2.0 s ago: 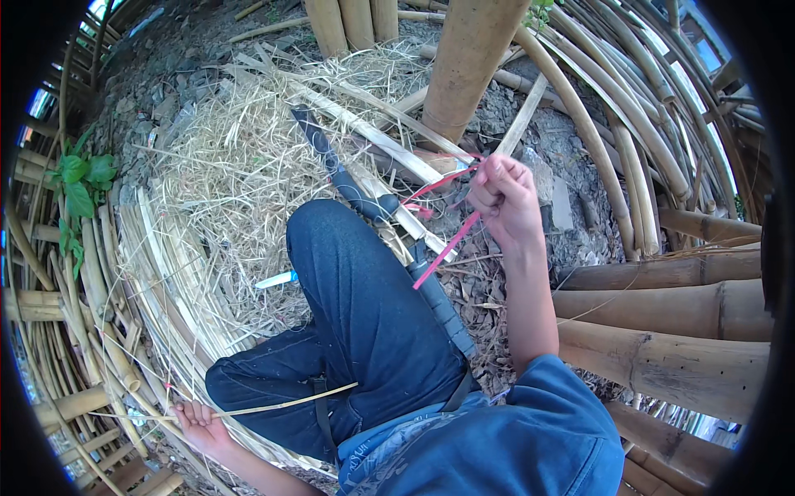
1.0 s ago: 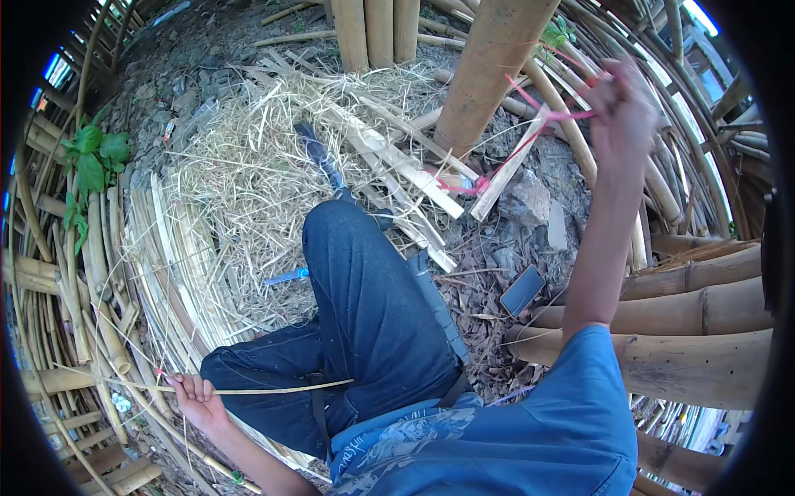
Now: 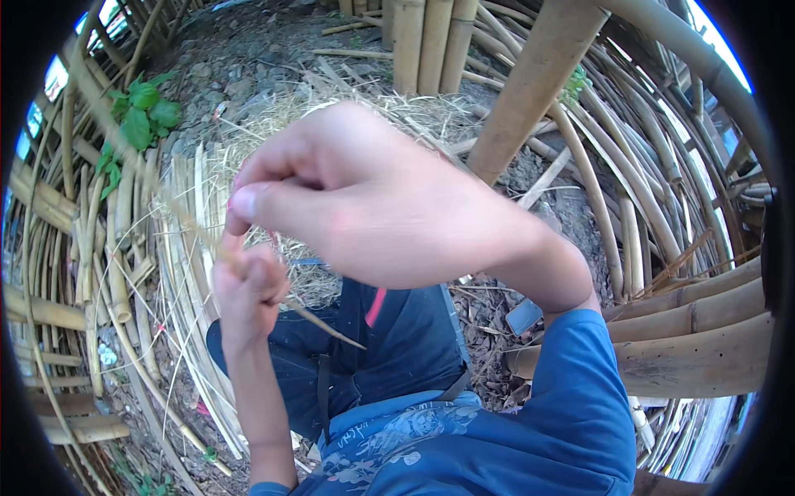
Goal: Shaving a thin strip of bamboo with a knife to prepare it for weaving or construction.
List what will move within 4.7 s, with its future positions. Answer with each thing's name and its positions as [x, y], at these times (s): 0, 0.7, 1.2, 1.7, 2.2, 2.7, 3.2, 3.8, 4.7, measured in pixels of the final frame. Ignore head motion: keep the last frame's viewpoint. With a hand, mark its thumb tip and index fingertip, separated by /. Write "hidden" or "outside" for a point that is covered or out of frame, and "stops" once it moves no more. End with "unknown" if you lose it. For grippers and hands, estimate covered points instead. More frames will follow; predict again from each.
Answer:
pink plastic string: [376, 304] [269, 231] [305, 268] [252, 290] [167, 277] [209, 316] [247, 306] [303, 313] [287, 318]
thin bamboo strip: [224, 254] [185, 291] [187, 327] [140, 316] [135, 298] [132, 340] [156, 337] [152, 364] [162, 367]
left hand: [258, 245]/[272, 248] [166, 268]/[188, 277] [126, 292]/[135, 292] [91, 285]/[99, 282] [119, 255]/[145, 255] [89, 304]/[101, 299] [107, 303]/[118, 299] [98, 339]/[99, 334] [101, 325]/[111, 318]
right hand: [255, 203]/[252, 229] [361, 254]/[359, 220] [465, 240]/[469, 242] [537, 213]/[540, 216] [195, 305]/[190, 256] [364, 301]/[368, 310] [508, 253]/[511, 269] [488, 248]/[485, 254] [409, 272]/[422, 263]

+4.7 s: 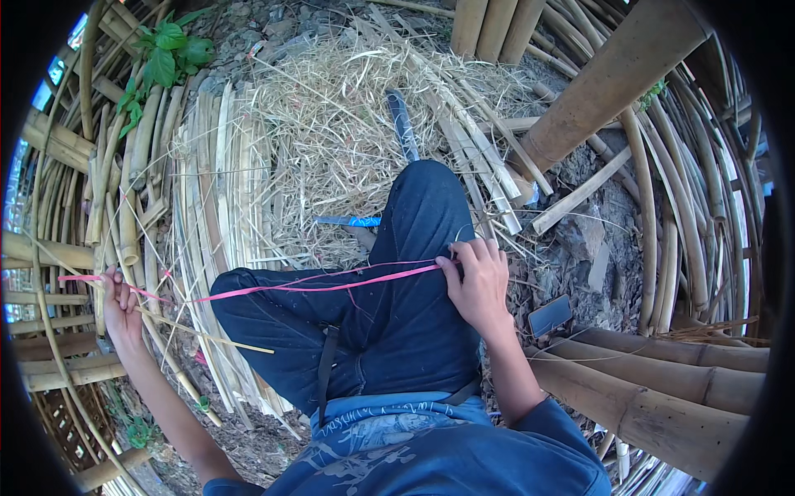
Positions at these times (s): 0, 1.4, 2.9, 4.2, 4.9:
pink plastic string: [298, 289] [413, 284] [360, 245] [342, 261] [473, 267]
thin bamboo strip: [161, 320] [403, 225] [238, 116] [131, 116] [129, 152]
left hand: [101, 276]/[113, 268] [413, 259]/[418, 257] [226, 218]/[230, 226] [147, 226]/[146, 229] [137, 266]/[139, 271]
right hand: [444, 257]/[461, 250] [428, 234]/[426, 233] [576, 198]/[557, 222] [601, 239]/[610, 238] [594, 178]/[591, 180]

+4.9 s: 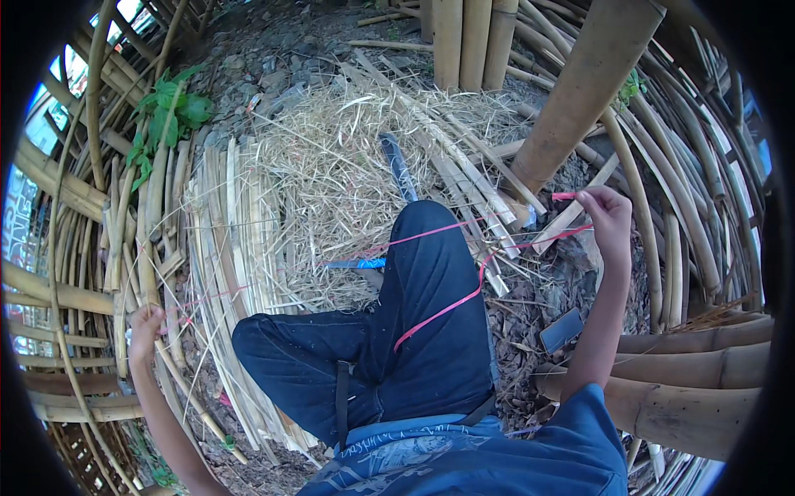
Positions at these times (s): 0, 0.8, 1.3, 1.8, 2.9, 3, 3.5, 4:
pink plastic string: [472, 294] [385, 345] [350, 342] [377, 349] [441, 309] stops
thin bamboo strip: [147, 205] [308, 318] [310, 301] [303, 300] [328, 291] [339, 286] [344, 294] [342, 286]
left hand: [160, 310]/[162, 315] [245, 405]/[244, 406] [205, 397]/[212, 406] [182, 402]/[187, 409] [181, 345]/[184, 345] [178, 346]/[180, 352] [179, 360]/[179, 364] [173, 364]/[180, 366]
right hand: [580, 192]/[578, 195] [373, 207]/[369, 205] [439, 158]/[445, 162] [478, 152]/[482, 157] [476, 206]/[469, 205] [472, 213]/[470, 212] [502, 208]/[499, 203] [495, 205]/[496, 207]

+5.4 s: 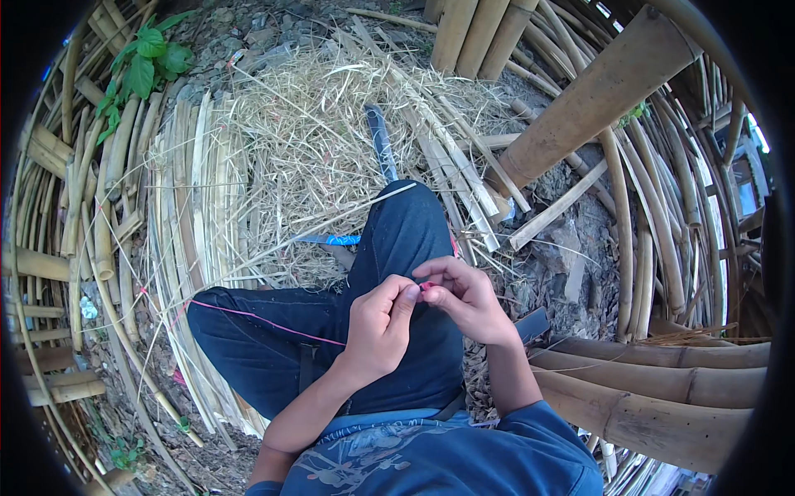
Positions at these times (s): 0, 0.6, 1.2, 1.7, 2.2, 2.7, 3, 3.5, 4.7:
pink plastic string: [426, 288] [422, 293] [396, 307] [343, 329] [347, 311] [265, 276] [247, 268] [270, 256] [375, 316]
thin bamboo strip: [311, 229] [311, 229] [311, 229] [311, 229] [311, 229] [311, 229] [311, 229] [311, 229] [362, 308]
left hand: [416, 286]/[417, 293] [351, 277]/[374, 306] [225, 306]/[251, 320] [331, 329]/[327, 334] [326, 335]/[321, 338] [194, 331]/[192, 333] [156, 324]/[154, 325] [153, 288]/[153, 289] [360, 318]/[369, 317]
right hand: [432, 279]/[424, 283] [412, 306]/[425, 325] [526, 265]/[533, 261] [343, 335]/[341, 328] [362, 276]/[360, 273] [384, 205]/[377, 204] [388, 203]/[379, 201] [481, 216]/[471, 213] [390, 321]/[392, 315]

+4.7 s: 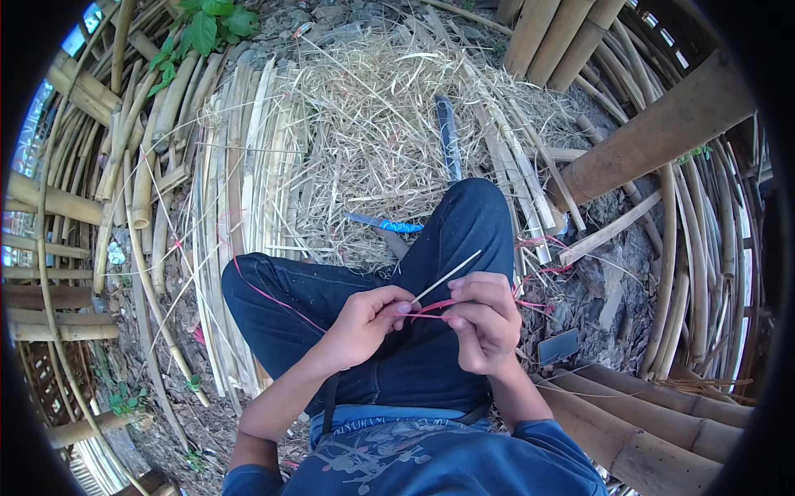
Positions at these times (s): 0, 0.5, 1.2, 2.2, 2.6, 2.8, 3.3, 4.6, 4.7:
pink plastic string: [429, 310] [434, 307] [408, 310] [423, 310] stops
thin bamboo strip: [416, 299] [389, 315] [381, 315] [340, 307] [332, 301] [330, 300] [335, 314] [345, 338] [295, 349]
blue-handled knife: [385, 224] [385, 224] [385, 224] [382, 228] [376, 226] [376, 217] [394, 237] [364, 306] [420, 248]
left hand: [411, 309]/[419, 309] [387, 327]/[402, 307] [380, 318]/[386, 317] [333, 308]/[342, 299] [326, 304]/[336, 299] [321, 305]/[332, 300] [322, 317]/[331, 311] [326, 340]/[337, 332] [297, 345]/[308, 335]
right hand: [447, 317]/[450, 312] [464, 283]/[453, 281] [417, 298]/[415, 284] [399, 235]/[405, 229] [391, 237]/[396, 221] [390, 233]/[396, 218] [425, 245]/[429, 230] [389, 306]/[408, 294] [426, 267]/[438, 265]

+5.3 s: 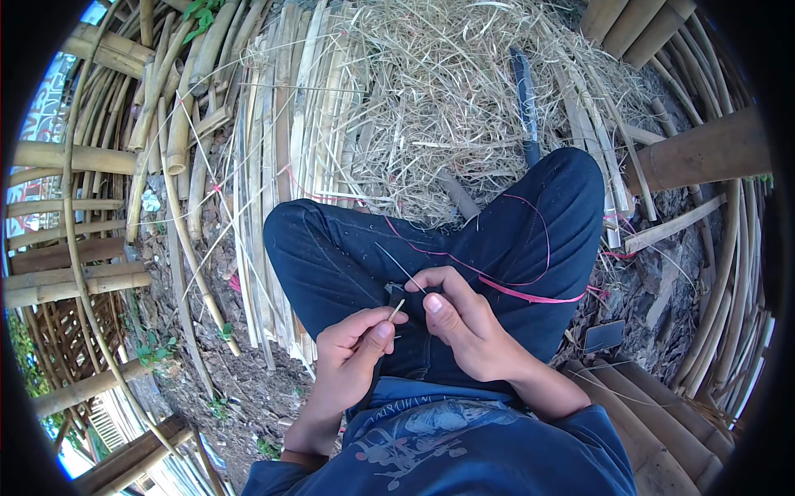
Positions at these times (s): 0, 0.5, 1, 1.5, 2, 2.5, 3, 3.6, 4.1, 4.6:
thin bamboo strip: [391, 316] [396, 326] [397, 327] [398, 328] [402, 336] [403, 339] [410, 340] [318, 351] [318, 359] [318, 359]
blue-handled knife: [410, 278] [423, 307] [420, 309] [421, 310] [424, 318] [422, 318] [431, 322] [427, 335] [423, 327] [428, 328]
right hand: [427, 299]/[415, 286] [444, 302]/[401, 314] [440, 303]/[400, 314] [443, 306]/[403, 319] [441, 312]/[408, 327] [443, 307]/[411, 333] [451, 315]/[403, 316] [449, 327]/[401, 328] [448, 317]/[391, 318] [468, 309]/[399, 311]

